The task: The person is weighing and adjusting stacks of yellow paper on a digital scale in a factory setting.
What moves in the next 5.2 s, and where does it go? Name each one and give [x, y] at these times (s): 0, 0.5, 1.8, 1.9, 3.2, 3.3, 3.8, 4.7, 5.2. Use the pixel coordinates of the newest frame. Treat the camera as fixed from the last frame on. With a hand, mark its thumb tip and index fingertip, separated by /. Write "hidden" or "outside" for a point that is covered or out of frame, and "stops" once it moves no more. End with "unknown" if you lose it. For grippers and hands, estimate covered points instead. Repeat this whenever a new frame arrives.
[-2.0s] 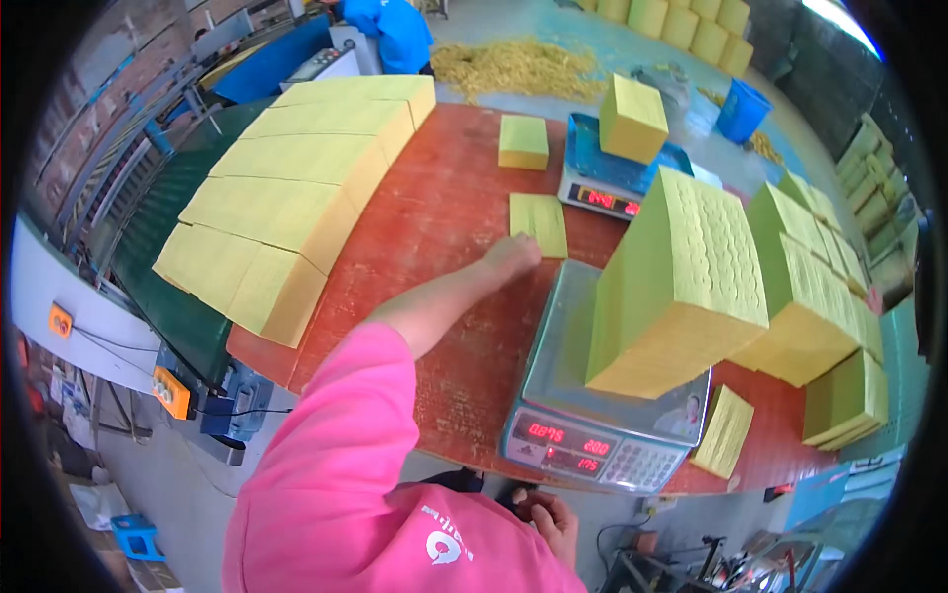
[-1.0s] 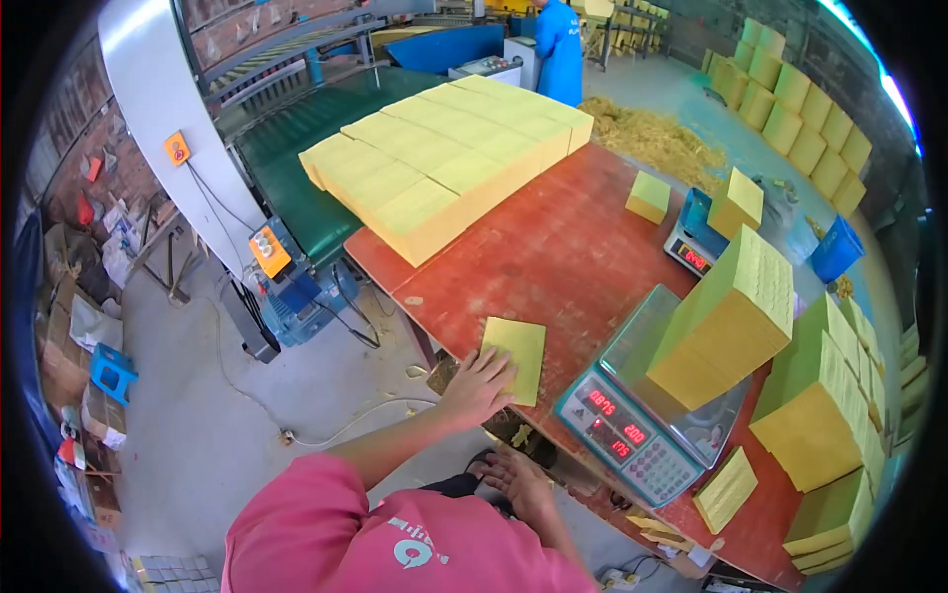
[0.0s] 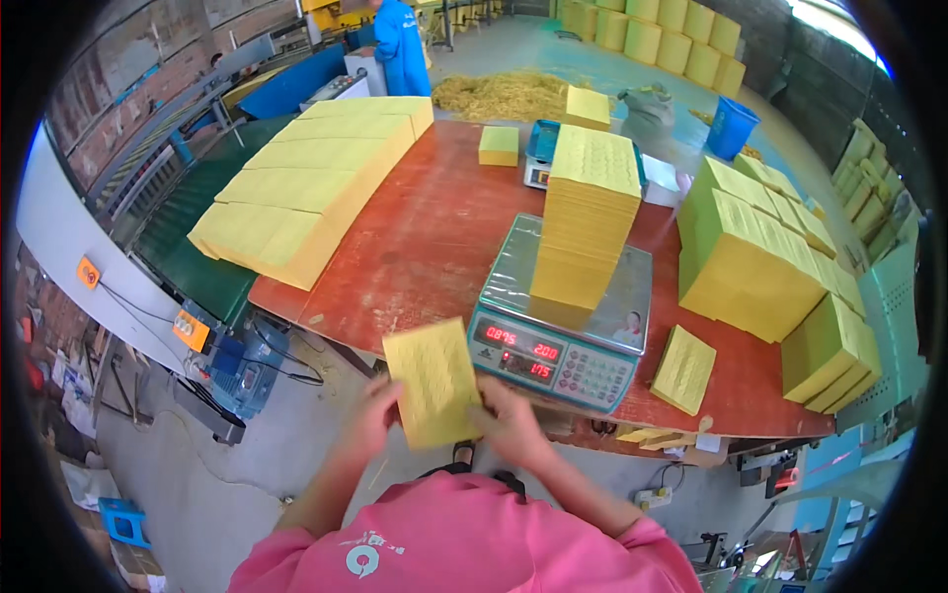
thin bundle of yellow paper: [434, 382] [604, 140] [590, 155] [590, 155] hidden hidden hidden hidden hidden
thin bundle of yellow paper: hidden hidden hidden hidden hidden hidden [509, 143] [503, 132] [422, 329]
left hand: [399, 386]/[414, 380] [574, 121]/[568, 135] [449, 233]/[449, 230] [429, 259]/[429, 260] [440, 183]/[440, 188] [463, 161]/[462, 163] [507, 161]/[508, 154] [489, 134]/[489, 135] [407, 356]/[407, 347]
right hand: [471, 408]/[469, 387] [642, 155]/[655, 134] [615, 374]/[613, 362] [595, 397]/[593, 387] [420, 336]/[421, 318] [423, 336]/[423, 318] [411, 356]/[414, 343] [415, 351]/[420, 338] [444, 342]/[430, 343]

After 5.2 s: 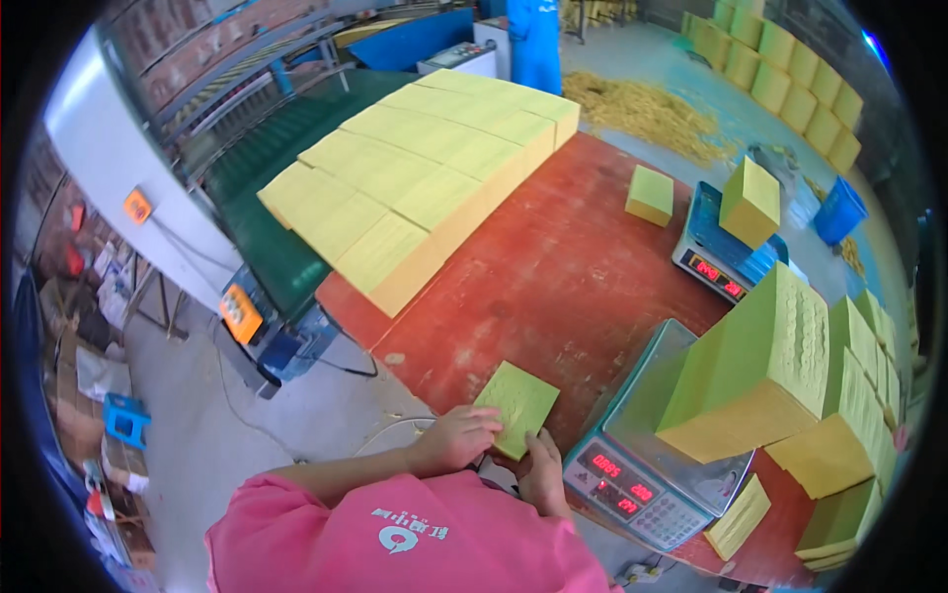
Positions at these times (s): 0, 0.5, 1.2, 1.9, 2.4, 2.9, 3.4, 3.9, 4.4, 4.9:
tall stack of yellow paper: [748, 368] [748, 368] [748, 368] [748, 368] [748, 368] [748, 368] [726, 371] [738, 419] [741, 455] [813, 504]
thin bundle of yellow paper: [514, 408] [504, 466] [796, 306] [783, 307] [781, 307] hidden hidden hidden hidden hidden
left hand: [491, 441]/[495, 433] [469, 465]/[477, 470] [789, 281]/[769, 285] [766, 281]/[744, 289] [563, 294]/[557, 287] [553, 325]/[545, 310] [757, 255]/[731, 260] [745, 353]/[724, 365] [758, 387]/[740, 379] [835, 487]/[818, 488]
right hand: [535, 433]/[518, 422] [532, 499]/[530, 482] [823, 350]/[835, 319] [814, 345]/[824, 325] [770, 487]/[771, 473] [749, 473]/[747, 461] [767, 348]/[741, 339] [713, 496]/[707, 481] [693, 518]/[680, 495] [789, 544]/[784, 529]

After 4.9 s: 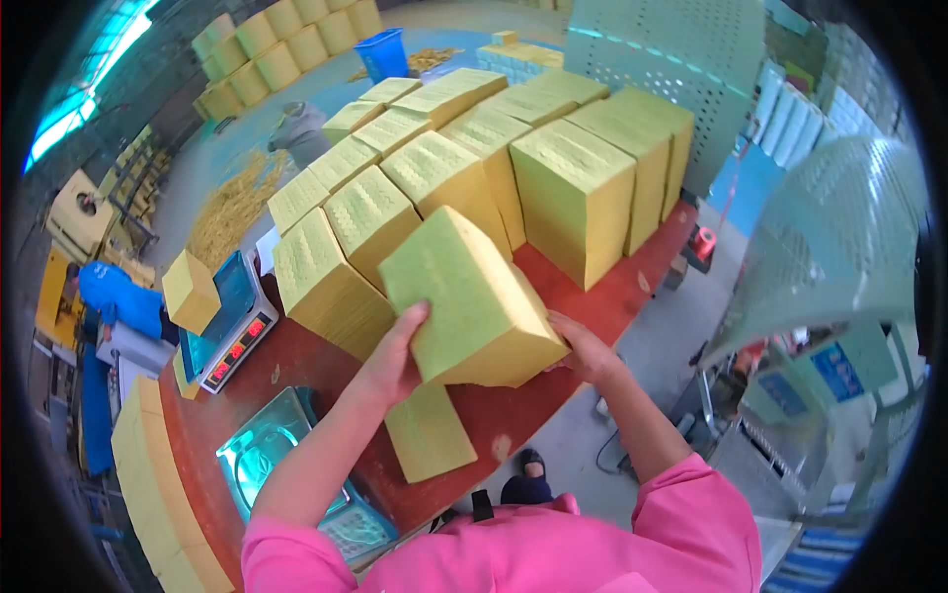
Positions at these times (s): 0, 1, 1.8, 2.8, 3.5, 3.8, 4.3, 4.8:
tall stack of yellow paper: [471, 304] [526, 254] stops
block of yellow paper: [196, 579] [196, 579] [207, 570] [213, 510] [251, 483] stops
block of yellow paper: [174, 532] [174, 532] [174, 532] [174, 532] [179, 530] [183, 517] [241, 579] outside
left hand: [414, 300]/[442, 301] [248, 431]/[245, 401] [219, 567]/[196, 556] [210, 528]/[218, 496] [184, 519]/[167, 518] [194, 517]/[171, 506] outside/[240, 577] outside
right hand: [551, 320]/[532, 317] [360, 514]/[349, 514] outside [250, 552]/[204, 527] [228, 557]/[197, 535] [234, 573]/[213, 560] [237, 565]/[223, 545] outside/[257, 575]

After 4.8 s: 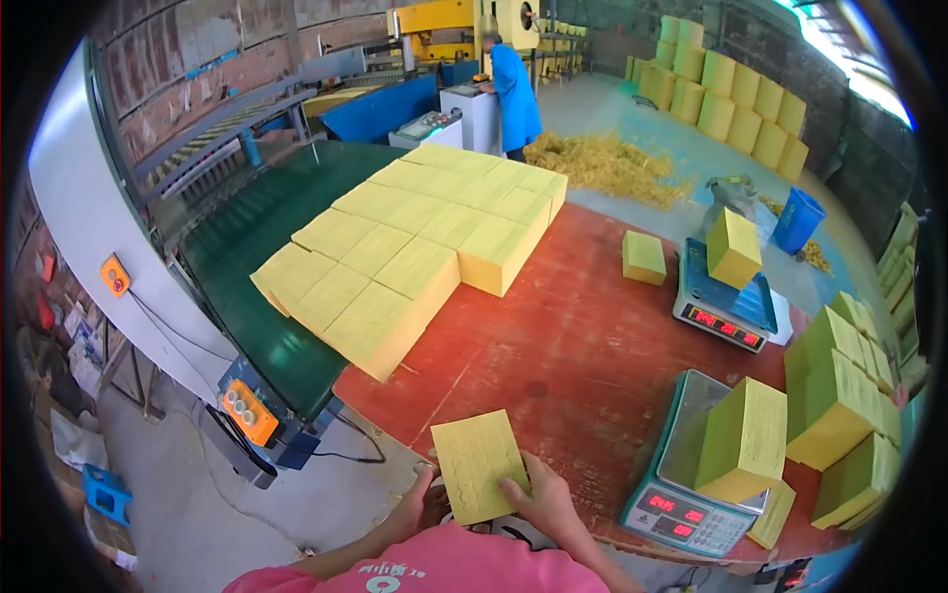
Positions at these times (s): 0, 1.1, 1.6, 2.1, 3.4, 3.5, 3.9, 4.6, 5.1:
block of yellow paper: [480, 467] [787, 398] [783, 392] [778, 400] [785, 397] stops
left hand: [432, 470]/[454, 468] [790, 380]/[767, 368] [782, 376]/[758, 376] [771, 383]/[752, 384] [507, 456]/[496, 427] [506, 457]/[494, 428] [503, 458]/[492, 431] [503, 419]/[493, 409] [588, 311]/[588, 303]
right hand: [506, 482]/[521, 454] [804, 400]/[786, 392] [794, 400]/[780, 392] [790, 412]/[778, 401] [720, 563]/[715, 556] [721, 560]/[716, 553] [720, 559]/[715, 552] [623, 561]/[611, 546] [554, 498]/[558, 481]

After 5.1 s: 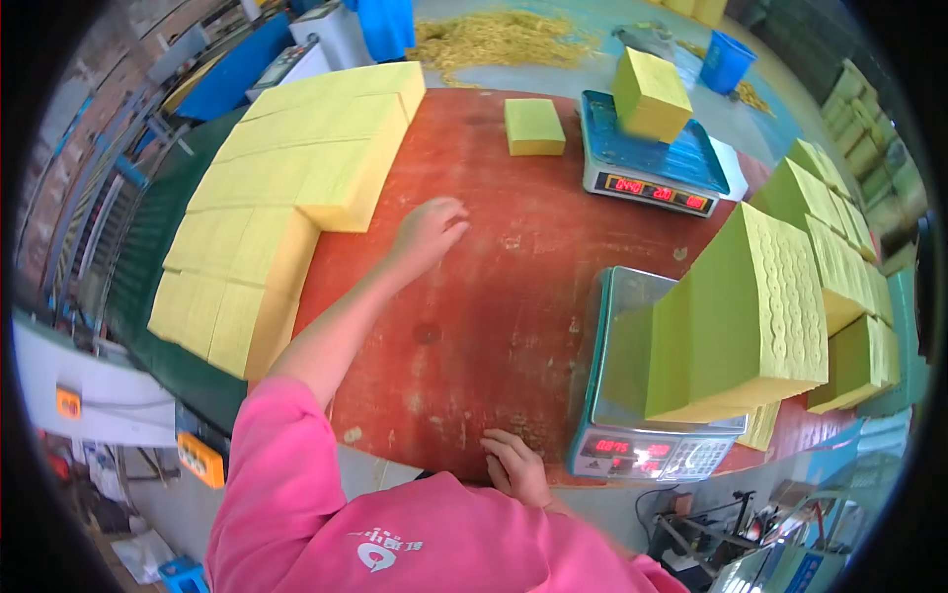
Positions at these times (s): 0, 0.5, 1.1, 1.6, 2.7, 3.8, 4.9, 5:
thin bundle of yellow paper: hidden [532, 120] [534, 114] [482, 333] [809, 352] [787, 291] hidden hidden
left hand: [464, 224]/[462, 213] [533, 145]/[532, 135] [529, 123]/[528, 127] [457, 357]/[468, 339] [723, 313]/[704, 314] [724, 243]/[700, 261] [402, 430]/[387, 409] [401, 424]/[385, 405]
right hand: [491, 457]/[487, 440] [494, 465]/[498, 445] [487, 466]/[496, 442] [517, 434]/[516, 411] [808, 362]/[812, 300] [812, 299]/[818, 269] [652, 492]/[647, 488] [648, 493]/[643, 489]

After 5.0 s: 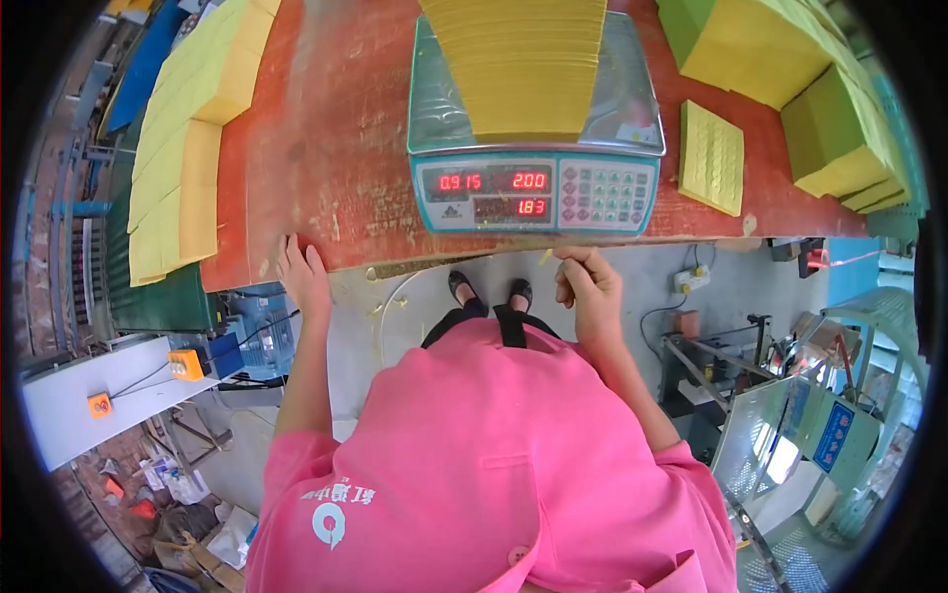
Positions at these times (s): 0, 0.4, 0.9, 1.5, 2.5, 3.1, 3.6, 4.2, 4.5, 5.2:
block of yellow paper: [527, 99] [527, 99] [527, 99] [527, 99] [527, 99] [527, 99] [527, 99] [495, 104] [496, 111] [543, 118]
block of yellow paper: [515, 30] [515, 30] [515, 30] [515, 30] [515, 30] [515, 30] [515, 30] outside [512, 7] [548, 22]
few yellow paper sheets: hidden hidden hidden outside [359, 225] [351, 186] stops
left hand: [308, 246]/[292, 233] [323, 163]/[324, 144] outside outside [334, 243]/[341, 225] [313, 203]/[300, 186] [296, 178]/[289, 163] outside outside outside
right hand: [570, 262]/[560, 255] [576, 255]/[566, 249] [557, 265]/[548, 258] [542, 260]/[533, 253] [387, 252]/[381, 227] [417, 279]/[416, 267] [447, 265]/[434, 251] outside [565, 6]/[539, 8] [580, 166]/[543, 164]

